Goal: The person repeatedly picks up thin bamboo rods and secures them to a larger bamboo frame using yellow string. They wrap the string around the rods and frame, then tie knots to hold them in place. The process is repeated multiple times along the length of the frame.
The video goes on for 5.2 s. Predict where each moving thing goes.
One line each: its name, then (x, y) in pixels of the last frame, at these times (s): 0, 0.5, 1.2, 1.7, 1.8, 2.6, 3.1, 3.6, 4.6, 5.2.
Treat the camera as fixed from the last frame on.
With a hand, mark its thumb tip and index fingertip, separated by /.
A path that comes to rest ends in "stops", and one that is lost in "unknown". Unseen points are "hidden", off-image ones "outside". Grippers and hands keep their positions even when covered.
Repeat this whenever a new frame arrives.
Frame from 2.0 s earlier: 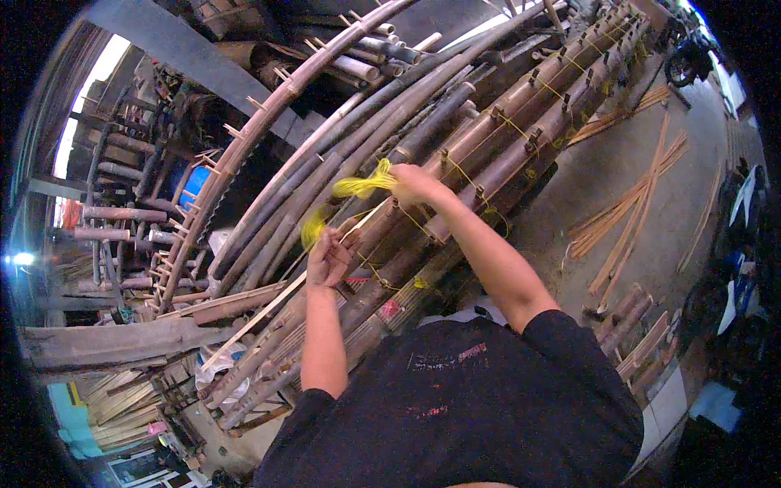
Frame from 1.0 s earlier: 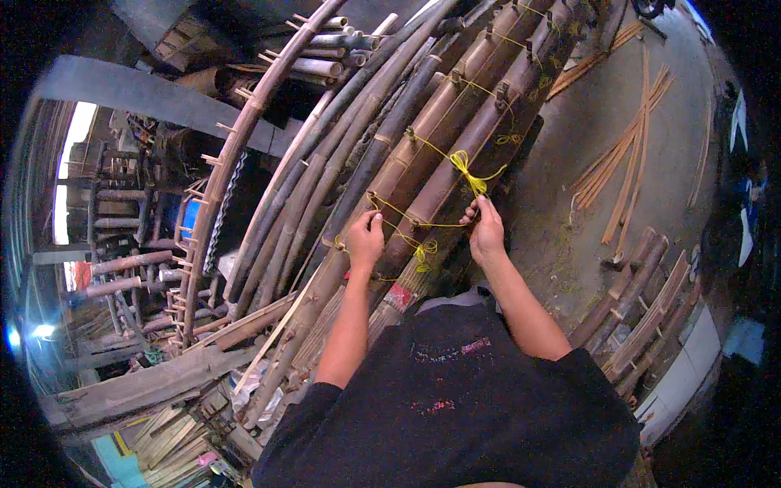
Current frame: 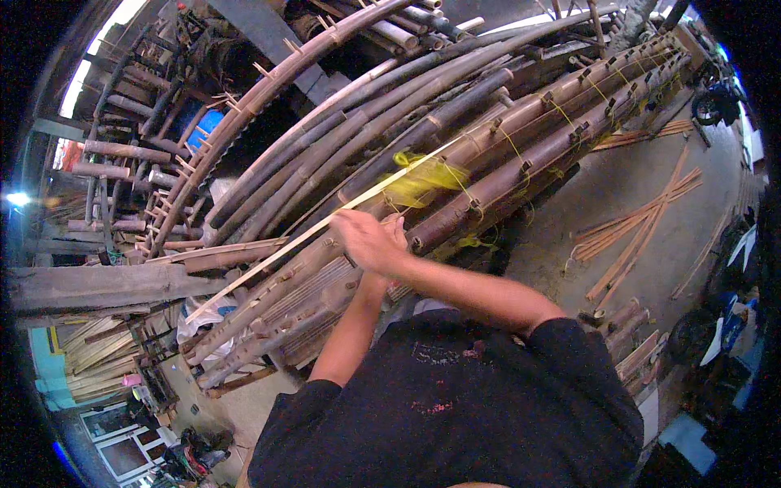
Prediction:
thin flat bamboo strip: (649, 222) (649, 222) (649, 222) (649, 222) (649, 222) (680, 228) (725, 153) (697, 75) (648, 60) (640, 50)
yellow string: (400, 201) (405, 230) hidden hidden hidden hidden hidden hidden hidden hidden
left hand: (399, 228)/(395, 222) (396, 217)/(396, 219) (507, 138)/(500, 126) (624, 250)/(621, 244) (618, 240)/(614, 235) (608, 219)/(600, 216) (680, 173)/(676, 176) (612, 120)/(593, 124) (603, 44)/(588, 38) (656, 48)/(651, 45)
right hand: (336, 226)/(336, 234) (401, 283)/(411, 283) (544, 253)/(543, 250) (609, 266)/(606, 270) (612, 271)/(609, 276) (623, 272)/(621, 274) (658, 195)/(652, 195) (687, 79)/(672, 68) (665, 107)/(658, 112) (689, 103)/(684, 104)

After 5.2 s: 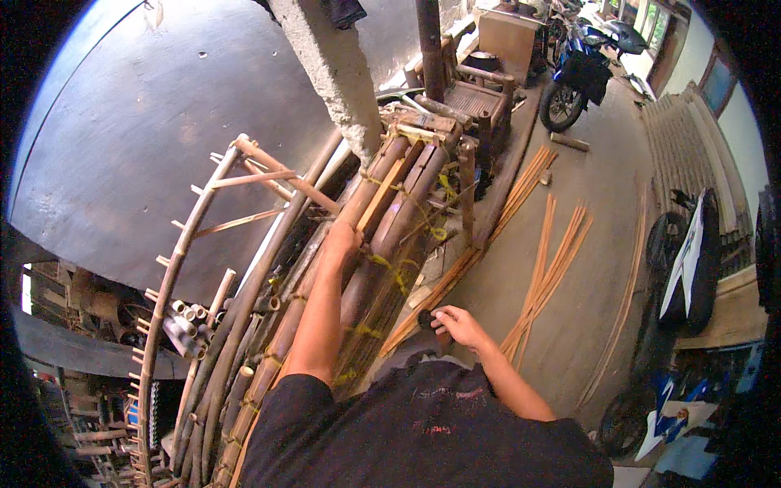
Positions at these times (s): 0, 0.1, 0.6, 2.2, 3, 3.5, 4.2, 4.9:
thin flat bamboo strip: (327, 276) (339, 265) (344, 290) (301, 354) stops
yellow string: (415, 137) (415, 137) (415, 137) (436, 151) (424, 140) stops
yellow string: (372, 256) (372, 256) (372, 256) (372, 256) (372, 256) (372, 256) (346, 232) (359, 246)
left hand: (359, 233)/(354, 227) (371, 225)/(367, 221) (390, 203)/(385, 204) (426, 160)/(417, 160) (398, 137)/(401, 141) (332, 202)/(322, 205) (360, 263)/(352, 261) (322, 220)/(331, 228)
right hand: (439, 315)/(434, 316) (451, 301)/(445, 304) (425, 223)/(421, 232) (464, 160)/(458, 162) (454, 174)/(463, 182) (422, 261)/(419, 262) (354, 241)/(349, 248) (384, 293)/(399, 294)

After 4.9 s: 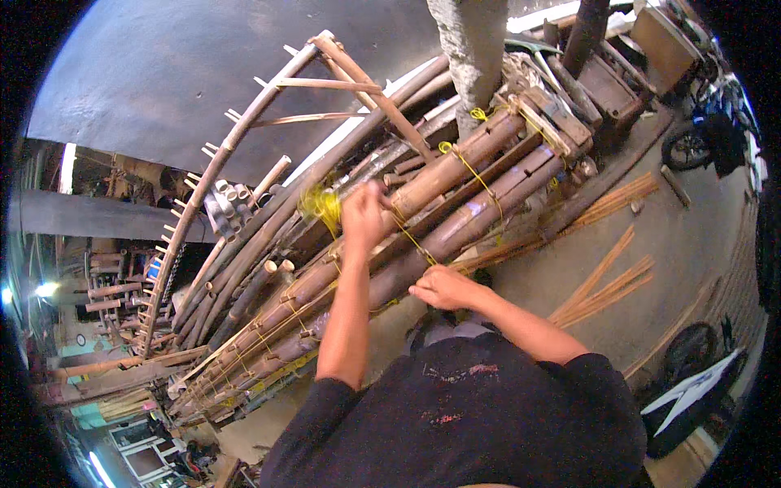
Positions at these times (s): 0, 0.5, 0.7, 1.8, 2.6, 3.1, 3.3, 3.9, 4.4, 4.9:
yellow string: (338, 266) (338, 266) (288, 295) (349, 275) stops
yellow string: hidden hidden hidden hidden (235, 364) (235, 364) (235, 364) (235, 364) (225, 368) (215, 371)
left hand: (376, 185)/(385, 195) (333, 252)/(331, 250) (350, 280)/(343, 271) (297, 258)/(297, 252) (295, 302)/(300, 301) (270, 279)/(267, 266) (275, 329)/(271, 317) (269, 329)/(274, 324) (261, 289)/(262, 284) (257, 351)/(250, 339)
right hand: (416, 291)/(433, 295) (378, 314)/(374, 316) (319, 286)/(320, 292) (328, 360)/(331, 354) (309, 363)/(324, 362) (297, 379)/(297, 373) (290, 351)/(284, 354) (259, 363)/(274, 364) (306, 367)/(300, 364) (217, 368)/(221, 363)

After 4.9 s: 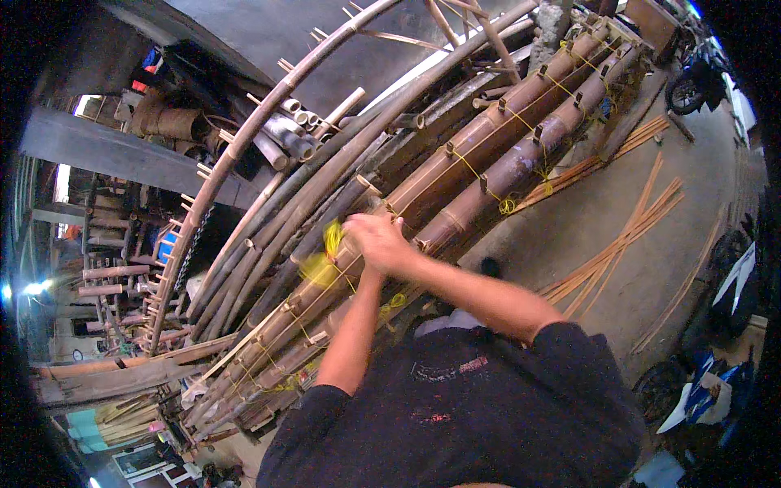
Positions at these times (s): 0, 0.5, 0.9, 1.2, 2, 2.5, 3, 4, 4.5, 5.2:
yellow string: (354, 238) (415, 227) (402, 226) stops
yellow string: (345, 281) (345, 281) (345, 281) (345, 281) (304, 259) (342, 281) stops
left hand: (403, 227)/(390, 213) (390, 212)/(391, 213) (372, 174)/(371, 179) (334, 240)/(332, 236) (349, 268)/(351, 262) (323, 219)/(327, 220) (314, 312)/(308, 297) (296, 258)/(298, 258) (284, 338)/(278, 327) (255, 331)/(262, 330)
right hand: (357, 231)/(356, 235) (407, 288)/(422, 290) (404, 294)/(401, 284) (376, 315)/(368, 313) (305, 258)/(321, 262) (362, 336)/(374, 332) (328, 333)/(323, 337) (327, 361)/(332, 357) (283, 358)/(280, 365) (282, 387)/(296, 386)

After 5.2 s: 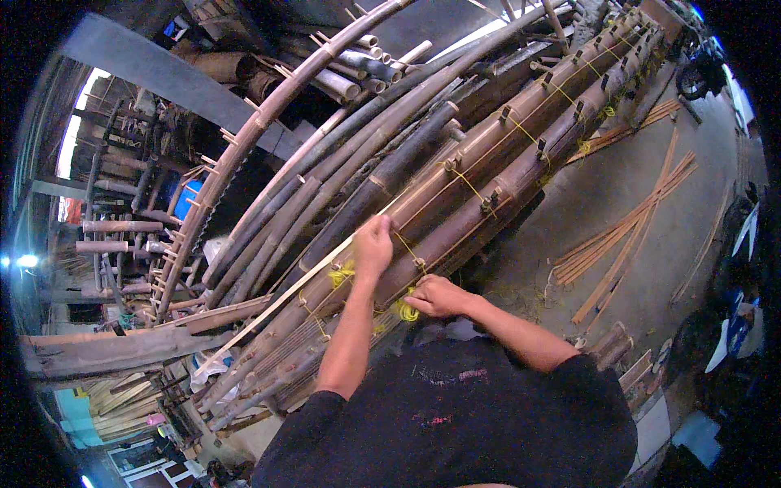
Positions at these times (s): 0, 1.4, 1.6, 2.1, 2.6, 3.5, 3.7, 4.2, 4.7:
thin flat bamboo strip: (635, 217) (635, 217) (635, 217) (635, 217) (635, 217) (635, 217) (635, 217) (635, 217) (617, 227)
yellow string: (315, 317) (353, 292) (353, 287) (356, 280) (356, 280) hidden hidden hidden hidden
yellow string: hidden (309, 314) (309, 314) (322, 323) (274, 323) hidden hidden hidden hidden
left hand: (382, 214)/(386, 218) (339, 269)/(345, 267) (320, 226)/(325, 226) (322, 316)/(321, 310) (320, 312)/(323, 310) (437, 219)/(435, 207) (568, 267)/(568, 258) (580, 302)/(577, 297) (577, 308)/(573, 303)
right hand: (409, 303)/(425, 303) (364, 336)/(382, 337) (374, 340)/(385, 333) (342, 327)/(337, 332) (278, 336)/(297, 338) (492, 313)/(494, 307) (542, 291)/(541, 291) (585, 252)/(587, 251) (576, 245)/(581, 247)

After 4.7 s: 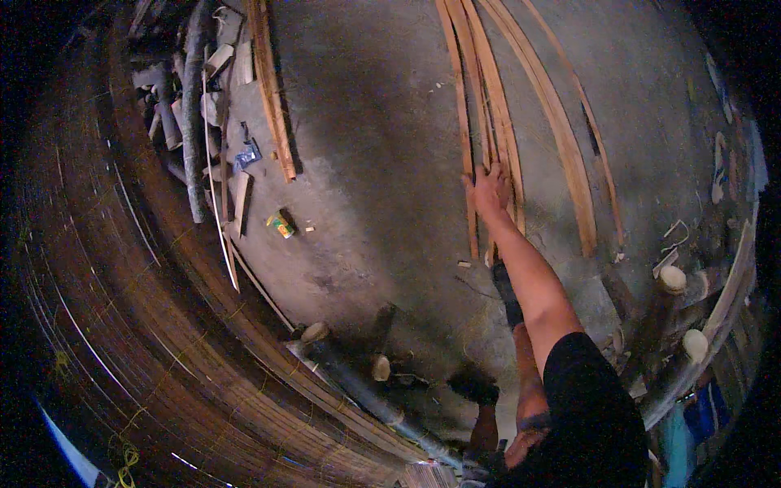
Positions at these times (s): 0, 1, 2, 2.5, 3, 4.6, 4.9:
thin flat bamboo strip: (473, 79) hidden (102, 383) hidden hidden hidden hidden
right hand: (470, 180)/(479, 168) outside outside/(132, 478) unknown

